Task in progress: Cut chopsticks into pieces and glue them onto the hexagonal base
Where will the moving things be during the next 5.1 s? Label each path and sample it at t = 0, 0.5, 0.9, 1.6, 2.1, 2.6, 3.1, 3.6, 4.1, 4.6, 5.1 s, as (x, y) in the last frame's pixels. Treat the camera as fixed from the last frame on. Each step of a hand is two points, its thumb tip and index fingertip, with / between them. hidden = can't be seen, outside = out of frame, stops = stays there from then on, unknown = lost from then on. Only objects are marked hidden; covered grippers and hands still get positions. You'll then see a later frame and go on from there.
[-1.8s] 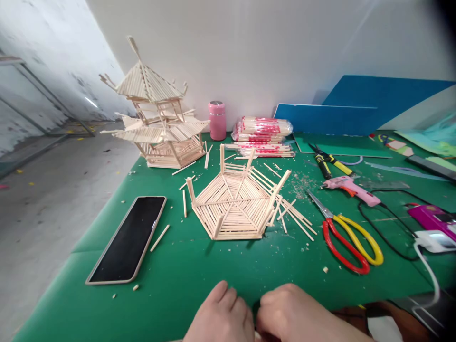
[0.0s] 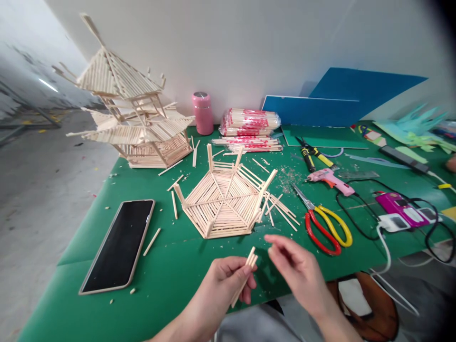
red and yellow scissors: (320, 219) (319, 219) (317, 218) (346, 284) (299, 305) (301, 314) (303, 314) (296, 312) (310, 290) (319, 287) (297, 299)
wooden chopstick piece: (244, 274) (239, 282) (237, 280) (247, 280) (242, 295) (241, 302) (243, 295) (243, 292) (259, 262) (271, 255) (252, 275)
wooden chopstick piece: (246, 276) (241, 287) (240, 287) (251, 287) (245, 304) (241, 310) (244, 302) (246, 296) (241, 283) (234, 251) (214, 256)
wooden chopstick piece: (247, 278) (242, 289) (241, 289) (252, 288) (247, 304) (245, 309) (248, 301) (250, 296) (244, 285) (235, 254) (215, 263)
left hand: (256, 263)/(260, 284) (253, 269)/(256, 280) (249, 268)/(253, 274) (261, 270)/(264, 279) (260, 288)/(261, 313) (262, 294)/(261, 320) (259, 291)/(261, 313) (259, 293)/(256, 318) (245, 281)/(243, 306) (227, 257)/(234, 250) (235, 283)/(246, 270)
right hand: (275, 249)/(270, 242) (331, 227)/(328, 220) (327, 223)/(325, 218) (341, 293)/(325, 260) (300, 341)/(287, 310) (300, 341)/(283, 304) (299, 340)/(286, 315) outside/(288, 333) (304, 314)/(299, 295) (305, 305)/(312, 306) (294, 341)/(283, 300)

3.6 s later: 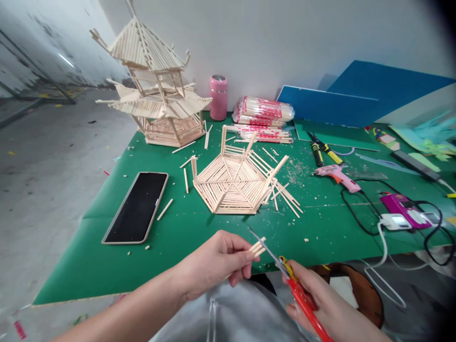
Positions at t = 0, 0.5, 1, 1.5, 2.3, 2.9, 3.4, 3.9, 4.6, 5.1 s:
red and yellow scissors: (292, 279) (308, 263) (316, 261) (294, 268) (283, 279) (282, 280) (281, 276) (284, 279) (283, 281) (281, 285)
wooden chopstick piece: (248, 253) (262, 234) (273, 233) (257, 241) (257, 246) (260, 247) (259, 245) (260, 250) stops
wooden chopstick piece: (252, 253) (246, 247) (239, 225) (223, 221) stops
wooden chopstick piece: (254, 256) (248, 251) (239, 228) (223, 229) stops
left hand: (263, 254)/(258, 273) (249, 247)/(245, 268) (232, 230)/(238, 226) (241, 246)/(251, 237) (254, 254)/(256, 270) (253, 257)/(257, 271) (256, 252)/(254, 274) (261, 251)/(266, 274) (261, 255)/(267, 280) (261, 256)/(271, 278)
right hand: (287, 310)/(283, 295) (300, 280)/(296, 268) (301, 274)/(307, 277) (288, 301)/(281, 271) (280, 313)/(275, 261) (280, 309)/(269, 259) (276, 304)/(269, 260) (280, 309)/(273, 256) (277, 311)/(275, 259) (279, 315)/(274, 262)

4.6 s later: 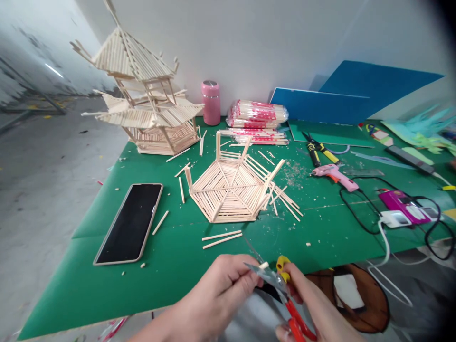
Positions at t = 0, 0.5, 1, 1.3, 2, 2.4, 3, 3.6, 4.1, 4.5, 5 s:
red and yellow scissors: (287, 294) (285, 297) (287, 295) (287, 287) (286, 273) (285, 278) (286, 287) (287, 289) (286, 287) (288, 290) (343, 261)
wooden chopstick piece: (260, 268) (260, 267) (264, 261) (261, 251) (264, 236) (263, 242) (264, 248) (264, 251) (263, 253) (263, 255) (246, 258)
left hand: (262, 270)/(270, 297) (263, 272)/(275, 294) (263, 268)/(261, 298) (260, 254)/(257, 285) (261, 240)/(264, 255) (258, 245)/(263, 266) (259, 254)/(263, 273) (261, 257)/(259, 283) (262, 255)/(271, 272) (261, 260)/(264, 284) (258, 255)/(262, 267)
right hand: (283, 326)/(277, 267) (286, 330)/(277, 270) (285, 327)/(276, 270) (282, 312)/(274, 269) (278, 297)/(273, 268) (278, 303)/(275, 277) (282, 315)/(272, 269) (281, 316)/(272, 266) (281, 312)/(274, 261) (282, 322)/(272, 270) (321, 250)/(313, 250)

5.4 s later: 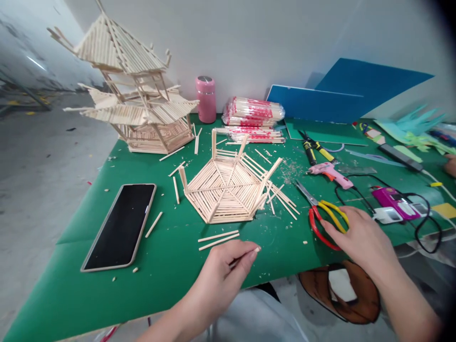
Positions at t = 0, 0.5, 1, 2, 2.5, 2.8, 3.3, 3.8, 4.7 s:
red and yellow scissors: (323, 215) (313, 224) stops
wooden chopstick piece: (245, 256) (251, 257) (254, 255) (287, 176) (273, 173) hidden hidden hidden hidden
wooden chopstick piece: (218, 236) (218, 236) (218, 236) (218, 236) (218, 236) (218, 236) (217, 242) (214, 243) (223, 253)
wooden chopstick piece: (219, 242) (219, 242) (219, 242) (219, 242) (219, 242) (219, 242) (219, 245) (218, 246) (228, 253)
left hand: (257, 252)/(263, 262) (264, 254)/(264, 272) (266, 250)/(269, 263) (220, 248)/(225, 237) (213, 250)/(217, 237) (216, 248)/(218, 239) (214, 253)/(219, 245) (212, 255)/(217, 248) (215, 259)/(225, 258)
right hand: (321, 220)/(329, 209) (272, 251)/(267, 257) (289, 243)/(287, 243) (302, 184)/(300, 185) (285, 173)/(282, 173) (290, 196)/(287, 190) (234, 236)/(231, 240) (230, 237)/(231, 243) (247, 251)/(241, 254)

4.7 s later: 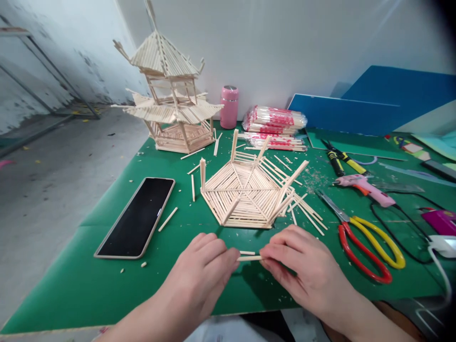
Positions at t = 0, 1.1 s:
wooden chopstick piece: (244, 253) (325, 148)
wooden chopstick piece: (246, 258) (231, 251)
left hand: (231, 263)/(242, 264) (231, 225)/(231, 208)
right hand: (268, 260)/(261, 262) (309, 167)/(307, 163)

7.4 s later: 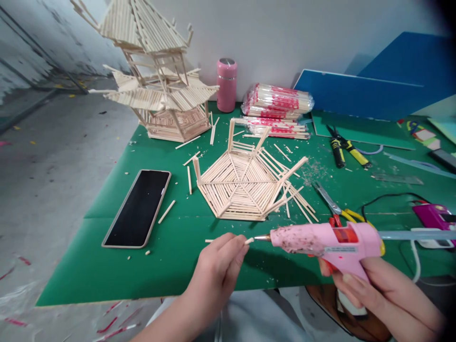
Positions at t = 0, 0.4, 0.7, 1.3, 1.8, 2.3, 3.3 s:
pink hot glue gun: hidden (352, 224) (347, 239) (327, 262) (326, 261) (325, 259) (323, 255)
wooden chopstick piece: (247, 242) (255, 263) (238, 245) (224, 238) stops
left hand: (245, 251)/(251, 255) (255, 253)/(265, 263) (232, 236)/(245, 238) (220, 233)/(225, 230) stops

